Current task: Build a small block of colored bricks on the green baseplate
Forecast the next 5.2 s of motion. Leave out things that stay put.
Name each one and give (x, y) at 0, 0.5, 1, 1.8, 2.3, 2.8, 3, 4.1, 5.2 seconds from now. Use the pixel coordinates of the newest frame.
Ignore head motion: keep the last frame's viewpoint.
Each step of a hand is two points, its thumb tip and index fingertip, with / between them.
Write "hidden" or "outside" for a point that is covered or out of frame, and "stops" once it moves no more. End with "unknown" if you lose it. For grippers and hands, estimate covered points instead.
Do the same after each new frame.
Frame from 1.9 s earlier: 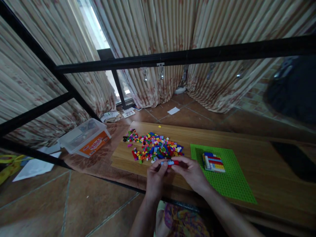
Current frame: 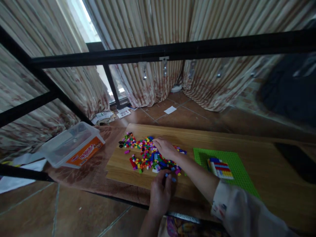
light blue brick: (173, 179) (184, 185) (240, 211) (238, 168) (232, 165) (229, 163) stops
left hand: (171, 175)/(172, 173) (181, 180)/(177, 176) (242, 209)/(231, 203) (218, 172)/(215, 163) (220, 155)/(223, 155) (227, 158)/(228, 161) (227, 158)/(227, 162) (225, 159)/(222, 159) (224, 159)/(224, 159)
right hand: (154, 141)/(152, 145) (190, 182)/(183, 177) (249, 218)/(236, 211) (247, 173)/(239, 173) (237, 170)/(231, 166) (236, 170)/(229, 165) (234, 169)/(228, 165) stops

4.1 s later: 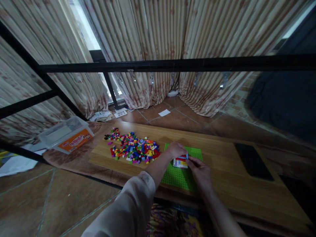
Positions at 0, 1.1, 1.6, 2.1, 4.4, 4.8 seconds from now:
left hand: (186, 153)/(186, 154) (186, 153)/(186, 154) (187, 150)/(185, 150) (164, 140)/(166, 143) (138, 151)/(140, 147) (152, 147)/(153, 149)
right hand: (186, 159)/(187, 157) (188, 159)/(187, 157) (185, 158)/(186, 157) (198, 155)/(195, 157) (214, 166)/(215, 164) (214, 164)/(213, 163)

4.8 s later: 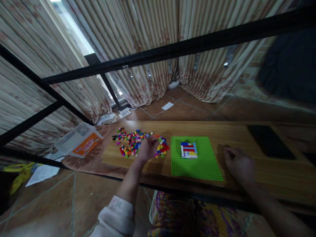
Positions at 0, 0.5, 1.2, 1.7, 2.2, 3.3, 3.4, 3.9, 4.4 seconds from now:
thin orange brick: (157, 136) (189, 138) (189, 141) (189, 142) (189, 141) hidden hidden hidden hidden
left hand: (159, 142)/(160, 143) (188, 139)/(189, 144) (187, 141)/(186, 147) (191, 139)/(190, 140) (191, 142)/(188, 143) (187, 142)/(186, 149) (187, 142)/(186, 149) (190, 141)/(193, 142) (190, 145)/(195, 143)

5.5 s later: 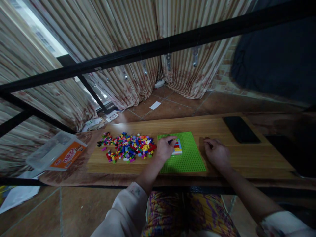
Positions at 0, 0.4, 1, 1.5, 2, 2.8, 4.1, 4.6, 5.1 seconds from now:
right hand: (206, 143)/(204, 142) (206, 143)/(204, 142) (206, 143)/(204, 142) (194, 140)/(190, 138) (176, 141)/(172, 140) stops

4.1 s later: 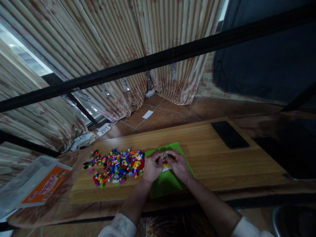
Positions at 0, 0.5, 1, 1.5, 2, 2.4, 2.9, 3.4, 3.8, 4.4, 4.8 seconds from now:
left hand: (162, 157)/(167, 156) (161, 156)/(166, 154) (163, 157)/(167, 155) (164, 156)/(165, 154) (165, 156)/(164, 152) (157, 154)/(158, 150) (133, 186)/(135, 180) (134, 185)/(136, 181) (134, 184)/(136, 180) stops
right hand: (167, 157)/(164, 154) (168, 157)/(163, 154) (168, 157)/(164, 153) (168, 158)/(164, 152) (168, 158)/(164, 154) (168, 158)/(165, 153) (168, 171)/(163, 155) (167, 166)/(168, 148) (173, 176)/(174, 163) (148, 183)/(145, 179) (140, 180)/(139, 182)

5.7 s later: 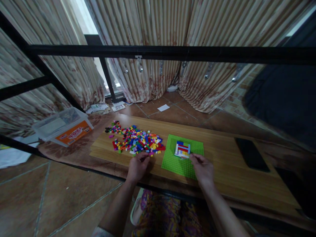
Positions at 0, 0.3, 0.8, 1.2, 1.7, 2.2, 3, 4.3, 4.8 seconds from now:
left hand: (149, 158)/(150, 156) (149, 158)/(151, 157) (149, 158)/(151, 156) (169, 168)/(170, 161) (188, 171)/(188, 156) (188, 170)/(189, 155) (188, 171)/(187, 155) (162, 167)/(163, 158) (150, 155)/(152, 150)
right hand: (190, 154)/(190, 156) (189, 153)/(189, 157) (187, 155)/(189, 159) (192, 155)/(191, 159) (192, 155)/(191, 159) (192, 154)/(191, 159) (190, 153)/(189, 158) (195, 176)/(194, 167) (173, 166)/(168, 161)

